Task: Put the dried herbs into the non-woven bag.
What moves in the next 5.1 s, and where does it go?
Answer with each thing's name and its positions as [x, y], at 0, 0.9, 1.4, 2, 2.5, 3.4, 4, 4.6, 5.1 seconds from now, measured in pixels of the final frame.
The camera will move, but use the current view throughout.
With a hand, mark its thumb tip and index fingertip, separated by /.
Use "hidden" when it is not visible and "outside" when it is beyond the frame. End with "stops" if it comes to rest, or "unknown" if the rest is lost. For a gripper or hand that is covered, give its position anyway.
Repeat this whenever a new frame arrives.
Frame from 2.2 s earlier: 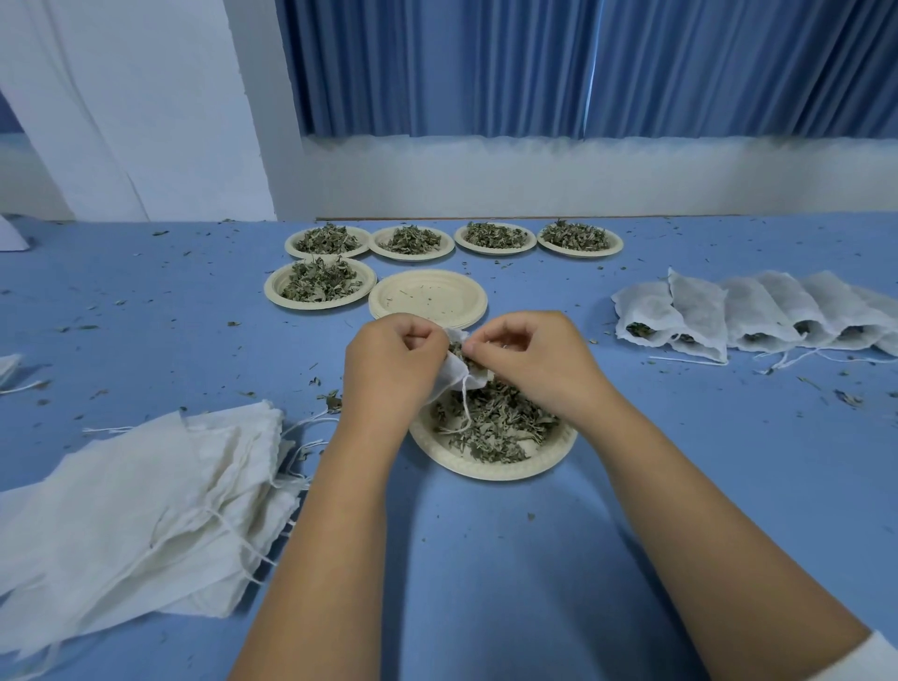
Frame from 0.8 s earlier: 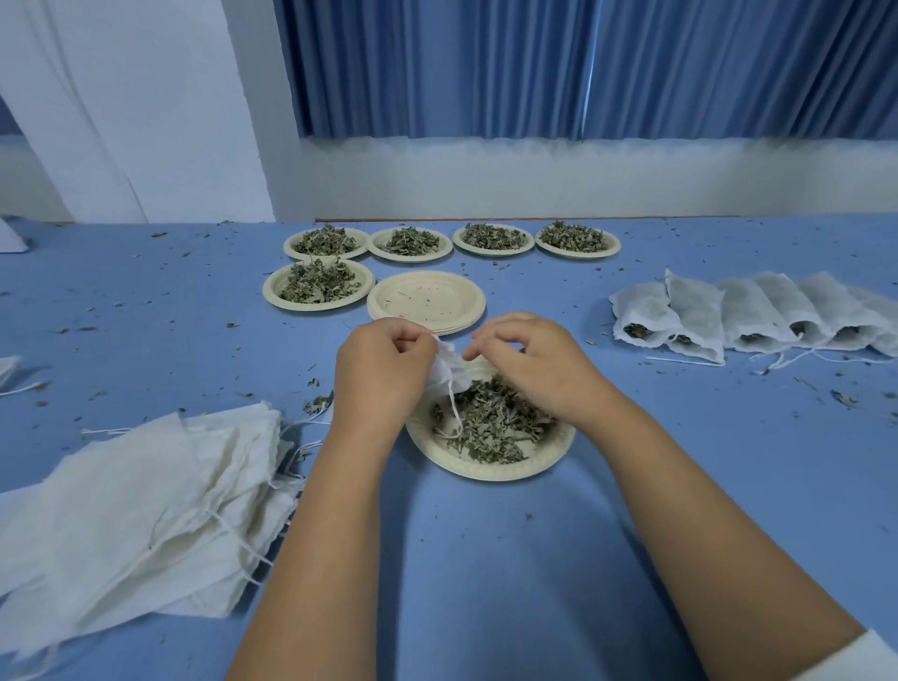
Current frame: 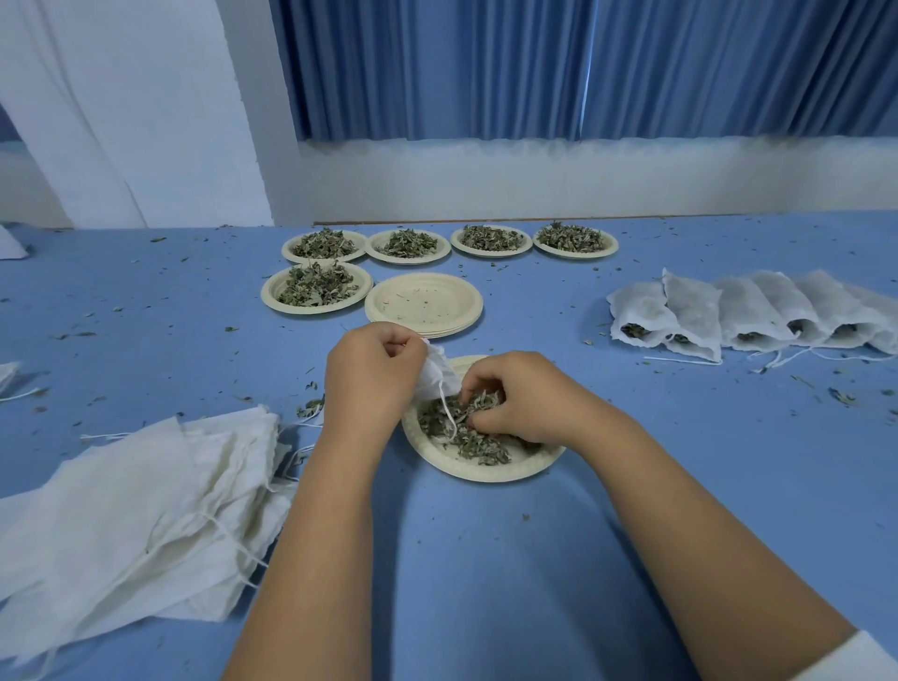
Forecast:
white non-woven drawstring bag: [436, 372] [444, 375] [338, 385] [457, 376] [466, 379] [448, 368] [438, 364] [433, 362] [450, 375]
dried green herbs: [474, 424] [466, 346] [480, 371] [487, 426] [487, 426] [487, 426] [475, 423] [488, 349] [477, 371]
left hand: [414, 340]/[428, 343] [423, 335]/[434, 344] [442, 350]/[453, 357] [447, 341]/[463, 347] [454, 346]/[469, 353] [425, 334]/[439, 341] [413, 335]/[427, 338] [407, 334]/[423, 335] [435, 334]/[446, 342]
right hand: [471, 419]/[459, 404] [462, 361]/[450, 341] [465, 384]/[448, 364] [460, 354]/[469, 347] [461, 361]/[471, 365] [473, 356]/[481, 373] [462, 417]/[458, 393] [485, 342]/[482, 334] [488, 373]/[481, 366]

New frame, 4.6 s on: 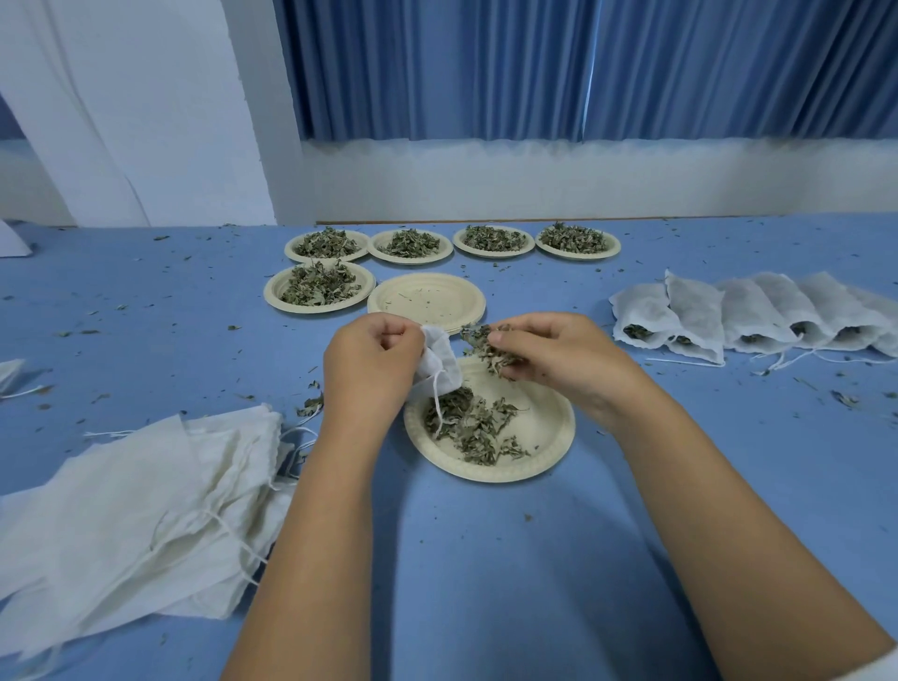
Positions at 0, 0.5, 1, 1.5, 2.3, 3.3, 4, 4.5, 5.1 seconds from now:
white non-woven drawstring bag: [436, 362] [452, 375] [361, 394] [462, 387] [455, 376] [479, 395] [475, 396] [454, 367] [438, 358]
dried green herbs: [491, 350] [480, 371] [479, 430] [478, 357] [462, 355] [472, 431] stops
left hand: [410, 334]/[426, 335] [439, 335]/[449, 343] [467, 354]/[477, 364] [455, 343]/[471, 351] [441, 335]/[457, 340] [479, 354]/[493, 362] [477, 354]/[491, 365] [429, 333]/[444, 339] [408, 313]/[422, 322]
right hand: [488, 342]/[485, 335] [491, 374]/[484, 366] [477, 376]/[479, 370] [471, 369]/[478, 357] [465, 354]/[458, 356] [475, 369]/[479, 375] [475, 369]/[484, 383] [501, 365]/[488, 356] [452, 383]/[459, 402]

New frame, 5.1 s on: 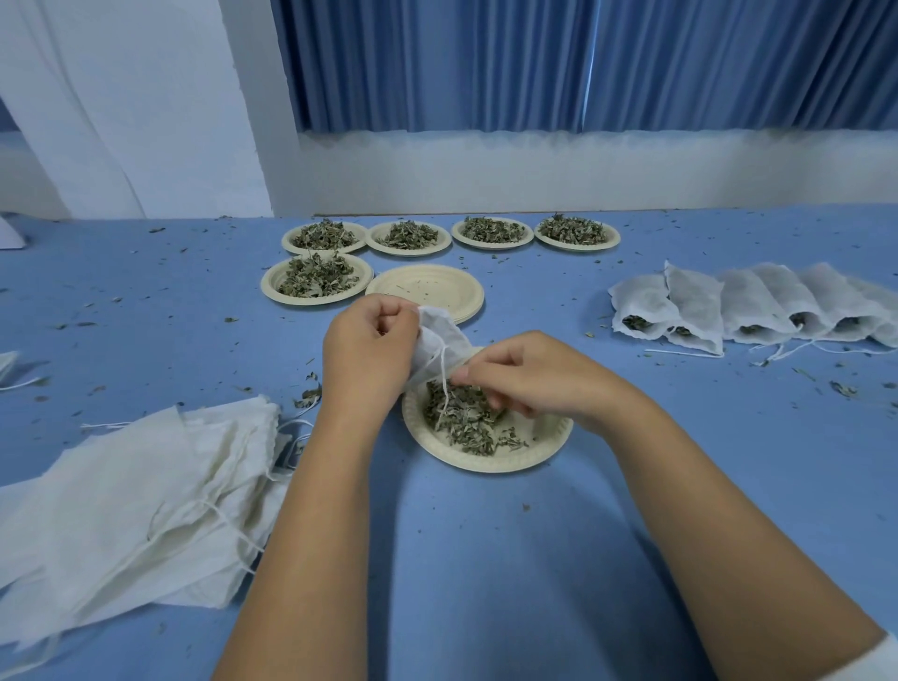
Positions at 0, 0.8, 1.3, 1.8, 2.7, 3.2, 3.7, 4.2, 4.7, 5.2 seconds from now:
white non-woven drawstring bag: [436, 348] [382, 320] [376, 337] [382, 351] [411, 362] [419, 362] [444, 369] [448, 382] stops
dried green herbs: [467, 417] [467, 417] [467, 417] [464, 413] [448, 411] [479, 377] [505, 341] [492, 363] [473, 359] [465, 358]
left hand: [406, 303]/[420, 312] [339, 286]/[356, 282] [345, 291]/[362, 290] [364, 297]/[381, 303] [388, 319]/[402, 325] [409, 316]/[417, 322] [436, 327]/[442, 336] [452, 337]/[460, 343] stops
right hand: [450, 373]/[457, 393] [462, 376]/[462, 385] [455, 379]/[451, 384] [453, 442]/[441, 378] [427, 434]/[409, 397] [455, 389]/[457, 375] [471, 338]/[476, 325] [462, 360]/[460, 359] [480, 360]/[461, 352] [472, 361]/[455, 347]

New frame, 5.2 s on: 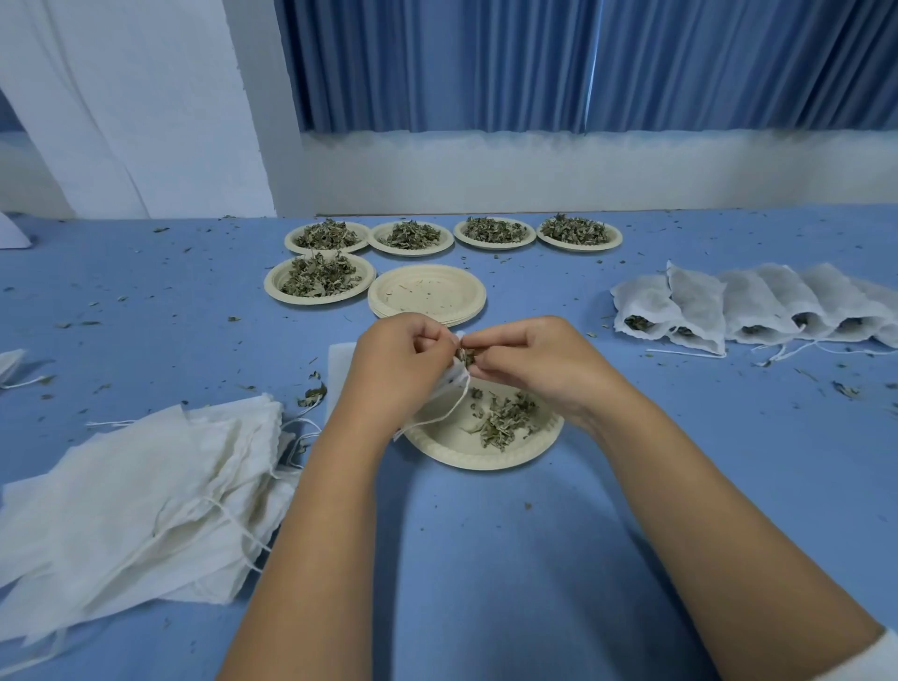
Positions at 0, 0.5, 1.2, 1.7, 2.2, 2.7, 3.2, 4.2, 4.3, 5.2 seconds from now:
white non-woven drawstring bag: [449, 378] [455, 377] [453, 369] [454, 376] [431, 359] [436, 360] [439, 360] [367, 375] [364, 378] [457, 372]
dried green herbs: [467, 357] [502, 425] [502, 425] [502, 425] [497, 427] [488, 416] [506, 367] [496, 386] [497, 385] [475, 355]
left hand: [450, 333]/[458, 345] [454, 334]/[468, 343] [444, 325]/[456, 331] [446, 337]/[455, 343] [410, 319]/[421, 326] [416, 326]/[430, 330] [419, 324]/[431, 329] [477, 350]/[482, 362] [473, 347]/[479, 358] [452, 327]/[464, 332]
right hand: [475, 360]/[458, 346] [455, 354]/[462, 353] [460, 374]/[455, 369] [449, 370]/[461, 372] [510, 385]/[459, 410] [469, 446]/[454, 410] [474, 384]/[472, 378] [478, 376]/[488, 360] [473, 371]/[478, 365] [480, 362]/[451, 345]

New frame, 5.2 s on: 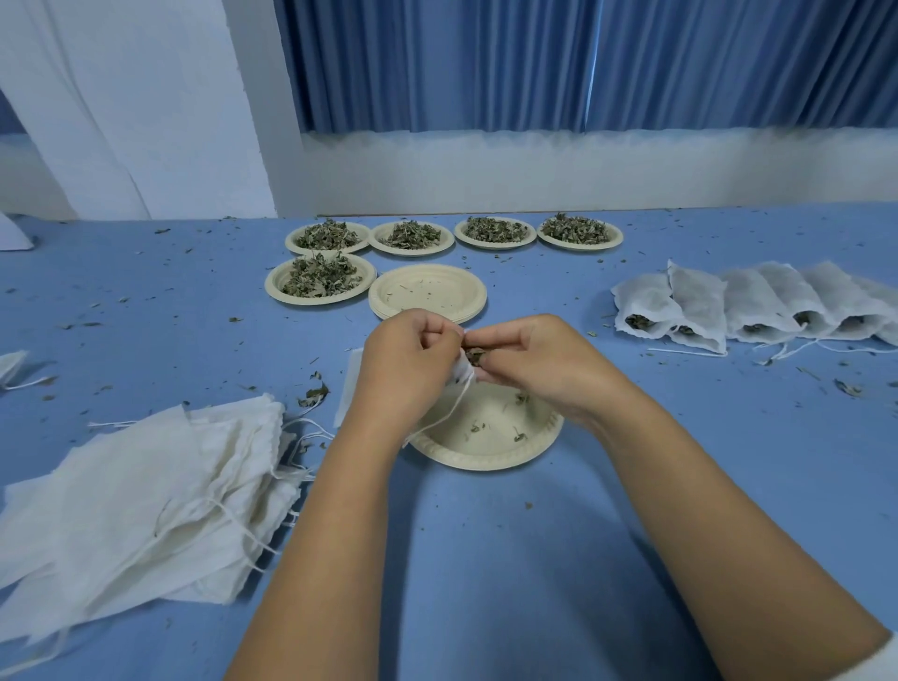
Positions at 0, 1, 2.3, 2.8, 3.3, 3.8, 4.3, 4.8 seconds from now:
white non-woven drawstring bag: [457, 372] [459, 369] [469, 368] [440, 347] stops
left hand: [452, 327]/[465, 332] [453, 326]/[469, 329] [460, 325]/[473, 331] [410, 306]/[425, 309] stops
right hand: [480, 362]/[451, 345] [463, 352]/[464, 337] [459, 370]/[459, 368] [480, 323]/[472, 351] [520, 380]/[489, 377] [518, 397]/[483, 410] [458, 445]/[449, 403] [461, 418]/[433, 424]

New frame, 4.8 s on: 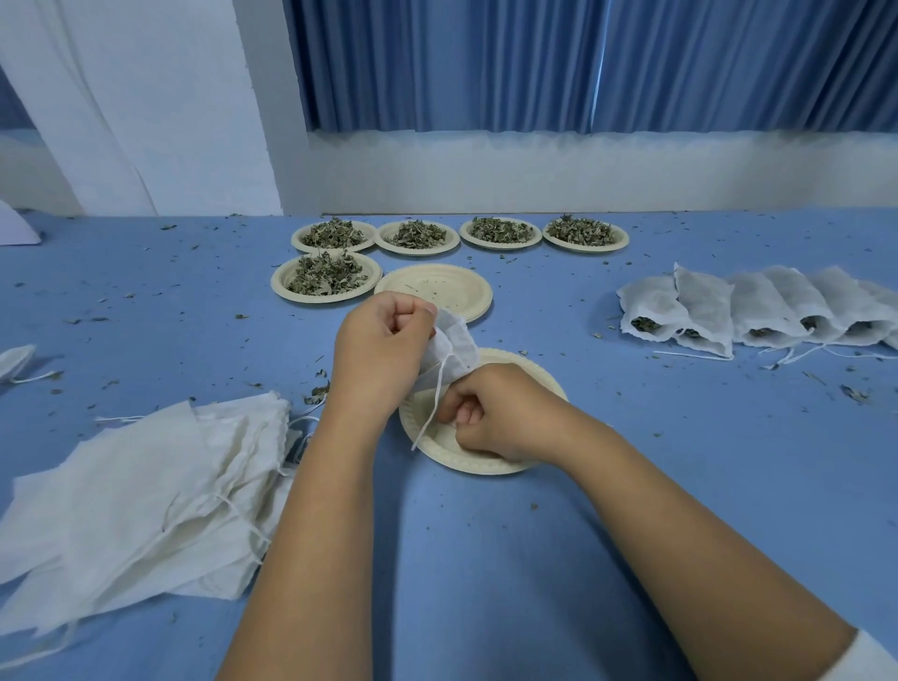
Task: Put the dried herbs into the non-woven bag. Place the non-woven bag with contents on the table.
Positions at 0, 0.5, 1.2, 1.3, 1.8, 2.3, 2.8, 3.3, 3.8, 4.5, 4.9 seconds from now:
white non-woven drawstring bag: [448, 351] [449, 355] [478, 367] [485, 368] [489, 353] [514, 327] [583, 291] [594, 290] [600, 299] stops
beige paper plate: [483, 411] [483, 411] [483, 411] [483, 411] [483, 411] [483, 411] [483, 411] [483, 411] [495, 412] [444, 300] [437, 284]
dried green herbs: hidden hidden hidden hidden hidden hidden [593, 297] [611, 306] stops
left hand: [423, 307]/[435, 310] [440, 308]/[449, 317] [466, 327]/[482, 332] [473, 334]/[493, 336] [473, 321]/[493, 324] [506, 307]/[515, 301] [507, 339]/[519, 335] [472, 338]/[487, 336] [422, 371]/[424, 372] [354, 314]/[371, 328] [345, 310]/[371, 319]
right hand: [467, 418]/[438, 424] [462, 349]/[467, 337] [463, 382]/[467, 385] [472, 383]/[486, 380] [467, 351]/[468, 367] [528, 329]/[509, 318] [602, 310]/[625, 273] [605, 310]/[604, 324] [542, 346]/[546, 360] [504, 300]/[501, 312] [460, 288]/[498, 268]

